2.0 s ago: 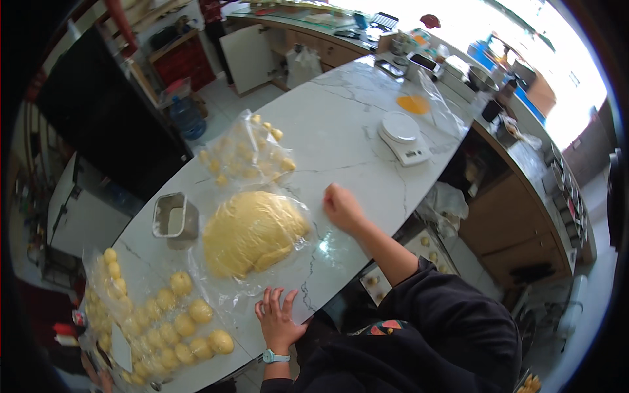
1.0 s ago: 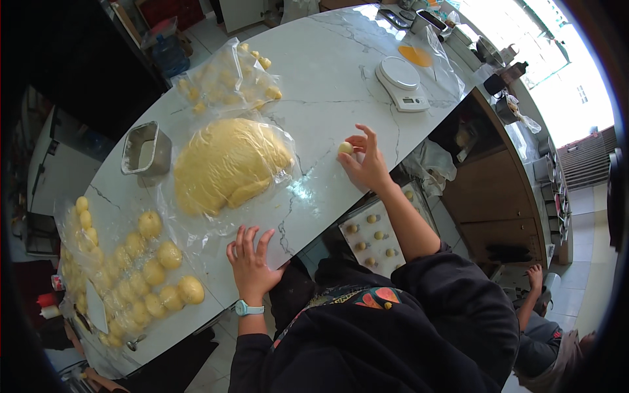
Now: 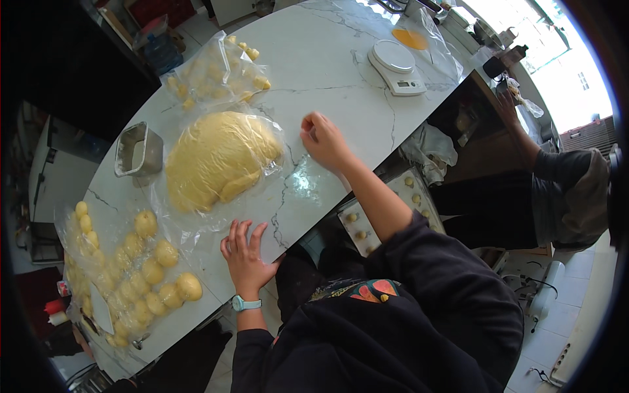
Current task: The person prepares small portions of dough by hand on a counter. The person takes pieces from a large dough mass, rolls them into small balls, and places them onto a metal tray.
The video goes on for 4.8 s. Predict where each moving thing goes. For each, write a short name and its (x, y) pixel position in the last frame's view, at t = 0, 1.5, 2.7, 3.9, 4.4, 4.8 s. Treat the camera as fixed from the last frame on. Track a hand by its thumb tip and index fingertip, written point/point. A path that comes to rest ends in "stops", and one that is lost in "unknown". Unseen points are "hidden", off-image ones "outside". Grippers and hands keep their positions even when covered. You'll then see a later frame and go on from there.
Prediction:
small yellow dough ball: hidden hidden (314, 153) (331, 133) (344, 109) (334, 107)
left hand: (281, 254)/(264, 224) (263, 256)/(238, 227) (284, 254)/(266, 226) stops
right hand: (312, 135)/(313, 121) (433, 214)/(438, 210) (315, 148)/(321, 141) (333, 143)/(339, 125) (334, 115)/(337, 110) (325, 114)/(326, 108)

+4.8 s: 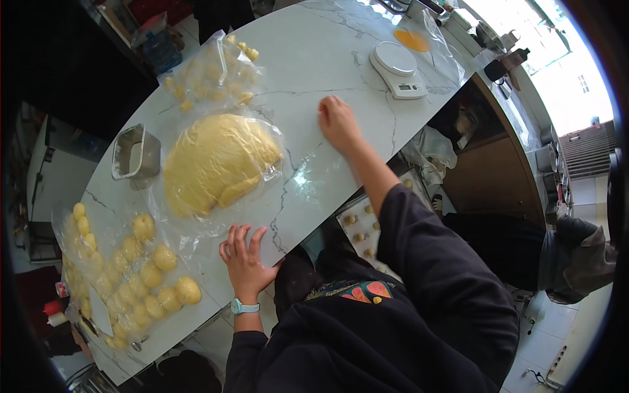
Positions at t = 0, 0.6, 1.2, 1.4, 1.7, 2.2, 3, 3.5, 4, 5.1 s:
small yellow dough ball: (329, 113) (366, 214) (432, 249) stops
small yellow dough ball: hidden hidden hidden hidden hidden hidden (312, 145) (314, 158) (345, 143) (327, 143)
small yellow dough ball: hidden hidden hidden hidden hidden (253, 53) (287, 122) stops
left hand: (281, 258)/(265, 230) (266, 260)/(244, 230) (248, 250)/(229, 221) (254, 254)/(232, 225) (263, 261)/(241, 232) (288, 261)/(274, 233) (284, 257)/(267, 230) stops
right hand: (321, 118)/(322, 112) (363, 215)/(361, 202) (426, 249)/(434, 249) (432, 242)/(439, 240) (380, 166)/(380, 157) (255, 59)/(256, 43) (306, 132)/(313, 120) (314, 150)/(315, 145) (334, 139)/(336, 135) (321, 142)/(325, 133)

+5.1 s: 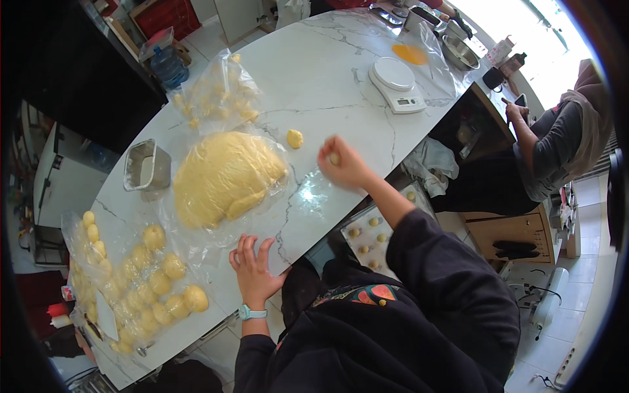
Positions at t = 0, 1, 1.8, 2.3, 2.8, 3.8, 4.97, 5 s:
small yellow dough ball: (333, 158) (362, 147) (349, 157) (424, 285) (391, 312) hidden hidden hidden
small yellow dough ball: (295, 139) (295, 139) (295, 139) (295, 139) (295, 139) (356, 172) (351, 158) (355, 148)
left hand: (287, 268)/(271, 241) (289, 266)/(272, 239) (286, 268)/(270, 240) (270, 264)/(251, 234) (255, 251)/(236, 223) (271, 282)/(266, 251) (276, 278)/(264, 243) (276, 277)/(265, 242)
right hand: (328, 158)/(332, 148) (348, 139)/(359, 125) (345, 161)/(352, 136) (422, 283)/(422, 280) (387, 316)/(397, 311) (343, 162)/(341, 156) (333, 154)/(339, 152) (341, 144)/(347, 143)

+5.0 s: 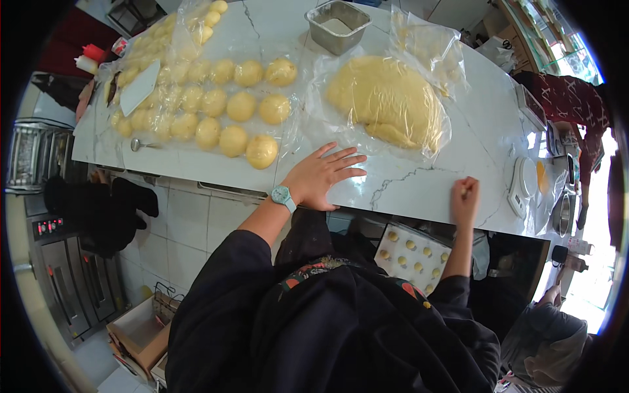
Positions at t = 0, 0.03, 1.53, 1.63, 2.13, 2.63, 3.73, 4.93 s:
small yellow dough ball: (465, 191) (472, 188) (456, 187) (459, 189) (367, 306) (334, 327) hidden hidden
left hand: (336, 205)/(364, 174) (337, 204)/(366, 173) (325, 200)/(354, 168) (323, 198)/(351, 167) (327, 173)/(354, 140) (337, 157)/(366, 126) (333, 215)/(348, 178) (331, 206)/(344, 168)
right hand: (455, 175)/(459, 178) (464, 175)/(468, 179) (449, 183)/(462, 176) (453, 186)/(469, 177) (367, 301)/(369, 301) (333, 324)/(336, 330) (452, 75)/(456, 66) (452, 178)/(459, 172)

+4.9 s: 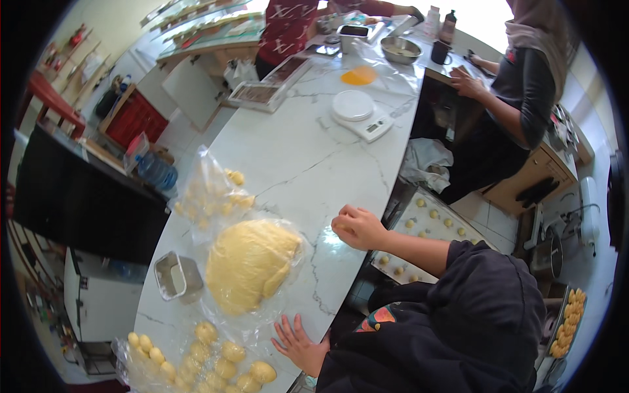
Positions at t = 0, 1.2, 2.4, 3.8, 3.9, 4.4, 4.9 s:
small yellow dough ball: (344, 224) (321, 219) (327, 214) (335, 209) (340, 204) (467, 276) (481, 253)
right hand: (332, 216)/(328, 207) (321, 219)/(321, 215) (331, 212)/(325, 205) (339, 214)/(332, 192) (339, 214)/(332, 194) (465, 272)/(463, 270) (477, 259)/(483, 253)

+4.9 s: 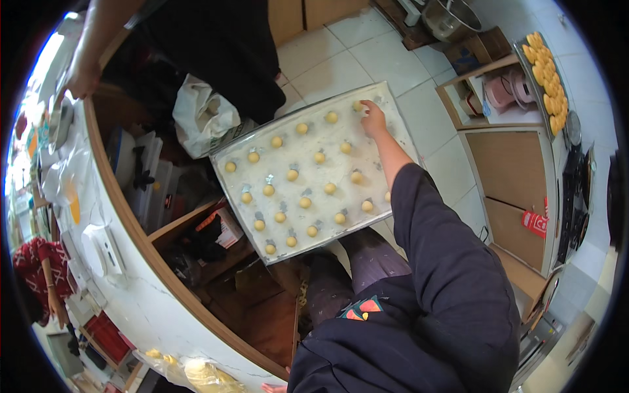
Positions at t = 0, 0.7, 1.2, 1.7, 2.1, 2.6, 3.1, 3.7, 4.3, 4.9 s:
small yellow dough ball: hidden hidden (167, 335) (201, 328) (204, 322) (184, 306) (162, 305) (193, 321) (186, 323) (383, 182)
right hand: (361, 117)/(361, 103) (183, 332)/(178, 331) (172, 340)/(166, 336) (197, 329)/(193, 327) (204, 324)/(199, 323) (183, 312)/(178, 311) (171, 312)/(165, 310) (189, 323)/(181, 320) (195, 325)/(176, 326) (376, 186)/(376, 179)

